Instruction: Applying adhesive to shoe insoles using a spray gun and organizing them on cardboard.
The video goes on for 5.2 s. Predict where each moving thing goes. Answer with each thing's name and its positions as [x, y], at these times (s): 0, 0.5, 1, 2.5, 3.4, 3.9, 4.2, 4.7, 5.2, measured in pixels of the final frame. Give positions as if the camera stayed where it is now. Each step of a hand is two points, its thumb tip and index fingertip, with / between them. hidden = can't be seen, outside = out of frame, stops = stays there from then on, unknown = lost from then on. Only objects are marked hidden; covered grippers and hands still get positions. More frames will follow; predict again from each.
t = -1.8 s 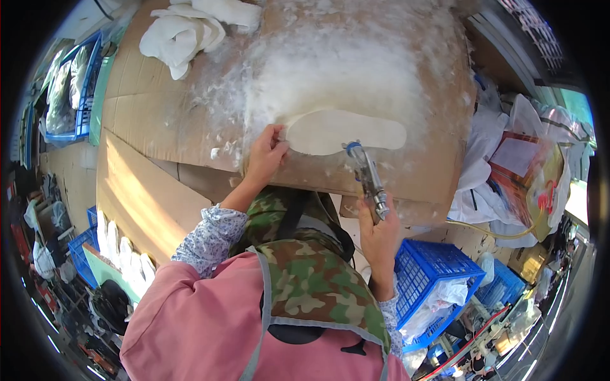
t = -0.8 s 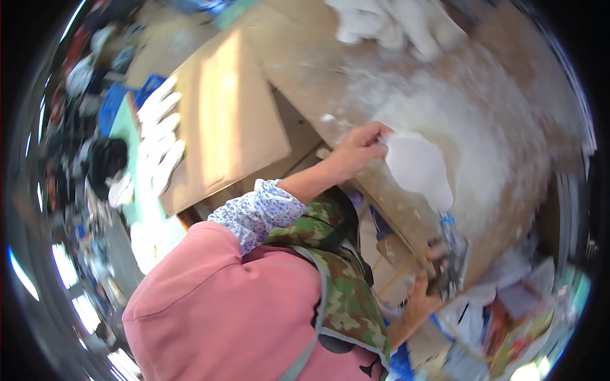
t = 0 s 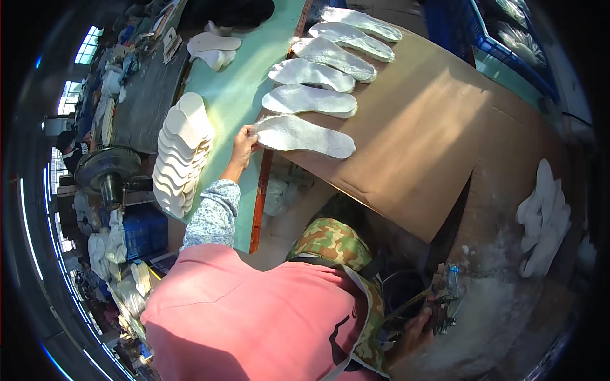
metal spray gun with blue nozzle: [446, 298] [441, 290] [433, 305] [400, 350] [409, 329] [408, 332] [411, 328] [414, 332] [401, 355]
white shoe insole: hidden hidden hidden [487, 340] [439, 307] [441, 301] stops
left hand: [256, 135]/[257, 127] [308, 159]/[318, 152] [364, 164]/[371, 165] [490, 324]/[490, 330] [444, 279]/[450, 281] [456, 258]/[462, 259] [440, 281]/[444, 285] [438, 288]/[439, 300] [430, 306]/[433, 321]
right hand: [425, 312]/[437, 304] [422, 301]/[429, 294] [418, 312]/[419, 309] [393, 345]/[392, 344] [399, 330]/[403, 330] [397, 331]/[403, 332] [400, 329]/[406, 329] [405, 330]/[407, 331] [395, 348]/[395, 347]

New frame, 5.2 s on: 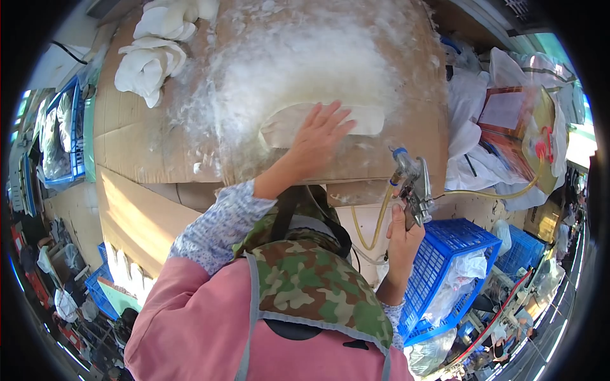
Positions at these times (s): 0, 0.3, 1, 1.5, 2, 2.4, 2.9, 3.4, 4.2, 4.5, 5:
metal spray gun with blue nozzle: [414, 186] [405, 181] [402, 175] [391, 172] [366, 169] [330, 170] [331, 168] [376, 167] [371, 164] [332, 154] [244, 190]
white shoe insole: [322, 124] [321, 125] [316, 126] [322, 123] [323, 121] [320, 120] [322, 120] [320, 120] [234, 163] [172, 230] [195, 278]
left hand: [330, 143]/[355, 128] [356, 145]/[378, 130] [356, 146]/[378, 129] [330, 154]/[346, 133] [301, 162]/[314, 137] [271, 168]/[283, 142] [270, 168]/[286, 143] [266, 146]/[261, 126] [208, 184]/[195, 161] [177, 264]/[162, 254] [213, 311]/[206, 315]
right hand: [396, 207]/[398, 199] [391, 203]/[391, 199] [389, 197]/[395, 190] [379, 195]/[380, 191] [355, 193]/[360, 189] [326, 196]/[332, 182] [327, 193]/[335, 180] [364, 192]/[371, 185] [351, 193]/[348, 179] [340, 189]/[336, 173] [263, 217]/[262, 198]

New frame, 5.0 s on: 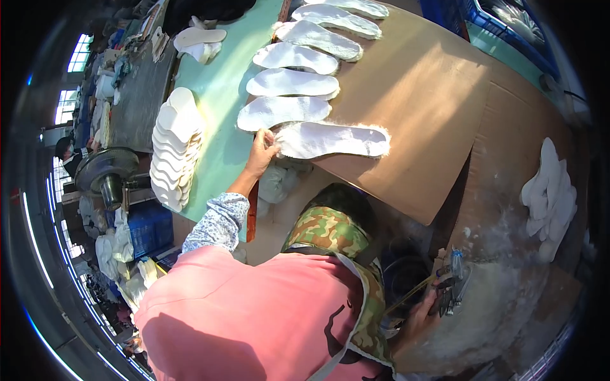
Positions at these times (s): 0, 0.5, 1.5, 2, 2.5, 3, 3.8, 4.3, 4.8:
metal spray gun with blue nozzle: [450, 283] [446, 278] [436, 309] [426, 322] [398, 340] [412, 335] [404, 343] stops
white shoe insole: hidden hidden [537, 165] [523, 225] [453, 305] [453, 304] [454, 303] [454, 307] [454, 301]
left hand: [280, 149]/[273, 138] [268, 149]/[268, 145] [527, 172]/[539, 178] [525, 224]/[529, 225] [455, 297]/[452, 307] [449, 268]/[465, 271] [442, 293]/[445, 297] [483, 244]/[483, 242] [443, 298]/[445, 301]
right hand: [432, 295]/[438, 287] [427, 288]/[434, 280] [421, 313]/[427, 310] [418, 321]/[416, 320] [391, 337]/[387, 337] [402, 334]/[403, 333] [395, 339]/[392, 338] stops

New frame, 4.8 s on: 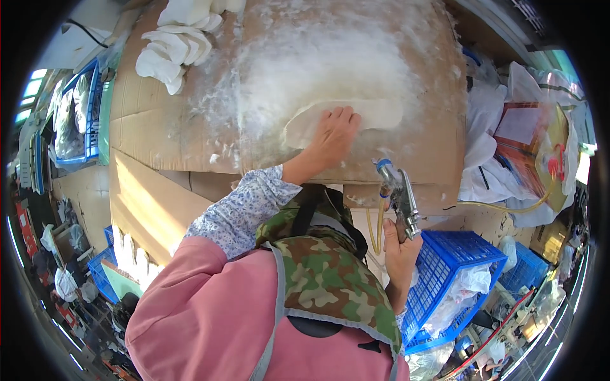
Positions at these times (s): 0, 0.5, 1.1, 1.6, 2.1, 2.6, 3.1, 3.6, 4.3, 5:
metal spray gun with blue nozzle: [400, 198] [406, 196] [375, 184] [351, 180] [352, 178] [353, 178] [342, 178] [357, 171] [392, 164] [421, 161]
left hand: [348, 131]/[353, 126] [372, 102]/[370, 100] [259, 134]/[259, 125] [299, 137]/[300, 127] [241, 122]/[249, 123] [254, 119]/[257, 105] [294, 139]/[289, 126] [293, 140]/[291, 125] [283, 137]/[280, 122] [368, 159]/[378, 140]
right hand: [386, 222]/[390, 220] [392, 220]/[396, 219] [369, 210]/[374, 193] [348, 206]/[354, 186] [349, 205]/[355, 185] [350, 205]/[357, 187] [342, 202]/[349, 185] [355, 194]/[363, 180] [383, 188]/[389, 180] [409, 181]/[415, 174]

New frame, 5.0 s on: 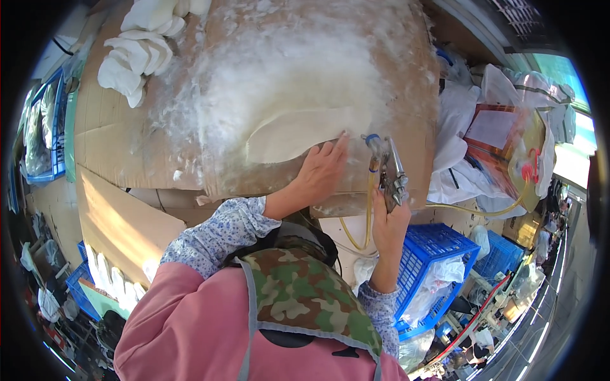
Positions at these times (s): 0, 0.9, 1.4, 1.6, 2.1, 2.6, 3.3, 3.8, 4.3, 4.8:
metal spray gun with blue nozzle: [389, 171] [373, 175] [323, 187] [309, 191] [378, 171] [391, 153] [287, 154] [209, 176] [277, 190] [326, 197]
white shoe insole: [307, 132] [306, 132] [303, 131] [303, 131] [307, 125] [234, 106] [83, 195] [88, 208] [82, 213] [82, 213]
white shoe insole: hidden hidden hidden hidden hidden [119, 77] [119, 77] [119, 77] [124, 78] [102, 51]
left hand: [333, 168]/[344, 149] [335, 174]/[343, 158] [273, 186]/[278, 174] [242, 160]/[238, 142] [260, 152]/[255, 138] [200, 120]/[207, 97] [79, 222]/[76, 215] [79, 244]/[77, 249] [99, 87]/[97, 75] [105, 41]/[113, 31]
right hand: [377, 192]/[383, 185] [362, 198]/[369, 193] [323, 210]/[330, 196] [312, 215]/[316, 200] [366, 195]/[370, 185] [358, 170]/[354, 160] [291, 187]/[290, 176] [214, 202]/[220, 193] [276, 218]/[275, 207] [319, 223]/[318, 216]

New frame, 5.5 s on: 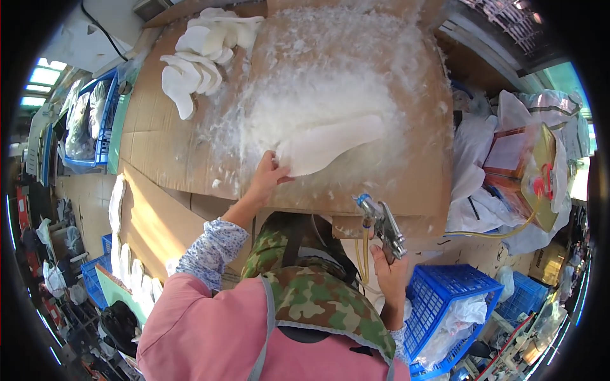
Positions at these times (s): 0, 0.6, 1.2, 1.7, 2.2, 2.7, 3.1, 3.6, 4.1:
metal spray gun with blue nozzle: [383, 228] [395, 191] [401, 194] [342, 201] [330, 202] [346, 193] [366, 183] [392, 170] [411, 168]
left hand: [288, 167]/[285, 154] [307, 168]/[317, 156] [294, 135]/[298, 127] [285, 173]/[278, 162] [288, 174]/[282, 164] [288, 175]/[281, 166] [287, 176]/[280, 168] stops
right hand: [373, 247]/[378, 252] [377, 215]/[380, 212] [388, 215]/[390, 209] [339, 225]/[344, 207] [331, 224]/[337, 208] [343, 217]/[351, 203] [361, 206]/[366, 199] [384, 192]/[389, 187] [401, 187]/[407, 181]

